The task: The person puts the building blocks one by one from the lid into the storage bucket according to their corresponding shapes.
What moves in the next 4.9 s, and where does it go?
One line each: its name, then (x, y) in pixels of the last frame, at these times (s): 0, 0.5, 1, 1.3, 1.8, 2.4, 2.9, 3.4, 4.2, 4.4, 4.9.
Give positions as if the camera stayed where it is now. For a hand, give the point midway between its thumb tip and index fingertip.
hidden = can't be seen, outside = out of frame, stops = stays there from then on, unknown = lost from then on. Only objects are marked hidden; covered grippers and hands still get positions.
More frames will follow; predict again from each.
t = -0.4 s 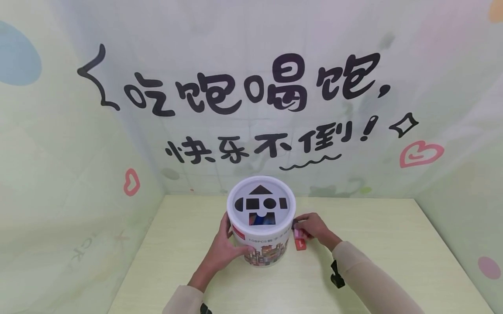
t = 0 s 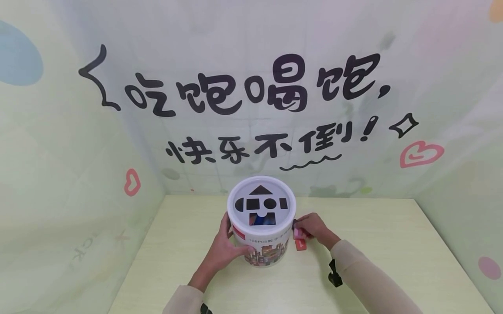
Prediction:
dark purple triangular block: (296, 222) (296, 223) (295, 222) (296, 221) (297, 218) (298, 216) (300, 212) (302, 205) (300, 196) (300, 193) (300, 185)
right hand: (288, 226) (289, 228) (289, 229) (288, 228) (288, 221) (291, 220) (293, 215) (296, 209) (295, 200) (295, 197) (296, 188)

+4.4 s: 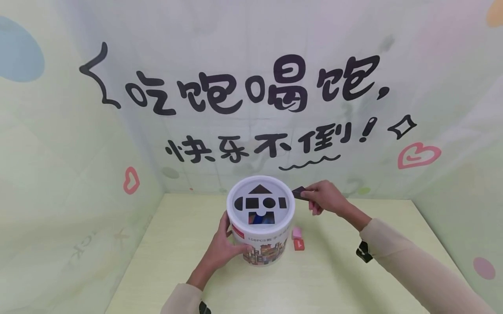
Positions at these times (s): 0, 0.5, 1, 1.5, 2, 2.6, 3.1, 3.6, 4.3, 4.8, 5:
dark purple triangular block: (299, 193) (300, 184) (291, 178) (276, 184) (265, 186) (261, 186) hidden hidden hidden hidden hidden
right hand: (294, 197) (295, 188) (287, 182) (271, 186) (260, 190) (256, 190) (266, 186) (277, 184) (288, 193) (289, 206) (289, 211)

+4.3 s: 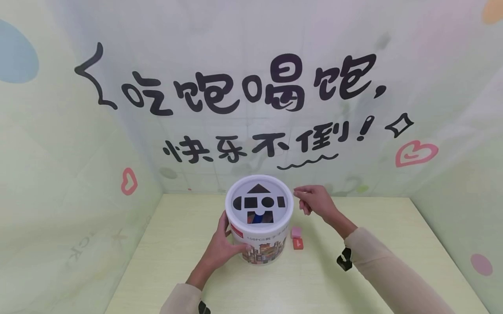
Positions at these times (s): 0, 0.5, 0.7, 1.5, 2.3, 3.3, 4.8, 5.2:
pink cube block: (296, 232) (296, 232) (296, 232) (296, 232) (296, 234) (303, 222) (305, 193) (300, 190)
right hand: (286, 192) (287, 205) (288, 210) (288, 225) (286, 233) (292, 222) (294, 195) (290, 192)

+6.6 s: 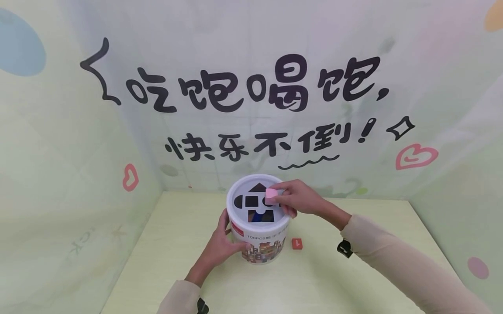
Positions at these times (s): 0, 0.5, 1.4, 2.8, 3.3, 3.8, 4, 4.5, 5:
pink cube block: (271, 194) (264, 194) (253, 196) (253, 215) stops
right hand: (261, 198) (254, 196) (243, 198) (266, 190) (282, 189) (287, 195) (287, 200) (288, 214) (288, 228)

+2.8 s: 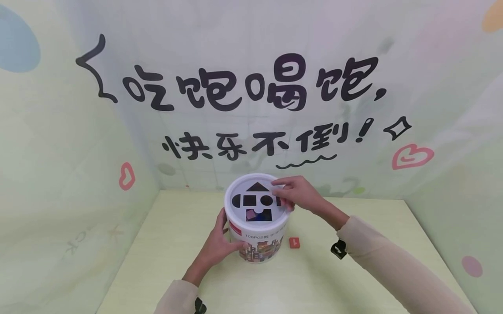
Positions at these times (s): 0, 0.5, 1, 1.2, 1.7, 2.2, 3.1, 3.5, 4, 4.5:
red cube block with white marking: (294, 242) (294, 242) (294, 242) (294, 242) (294, 242) (294, 242) (294, 240) (295, 240) (296, 237) (299, 228)
right hand: (264, 190) (280, 188) (285, 194) (285, 199) (286, 213) (286, 227) (284, 242) (285, 242) (286, 238) (288, 228)

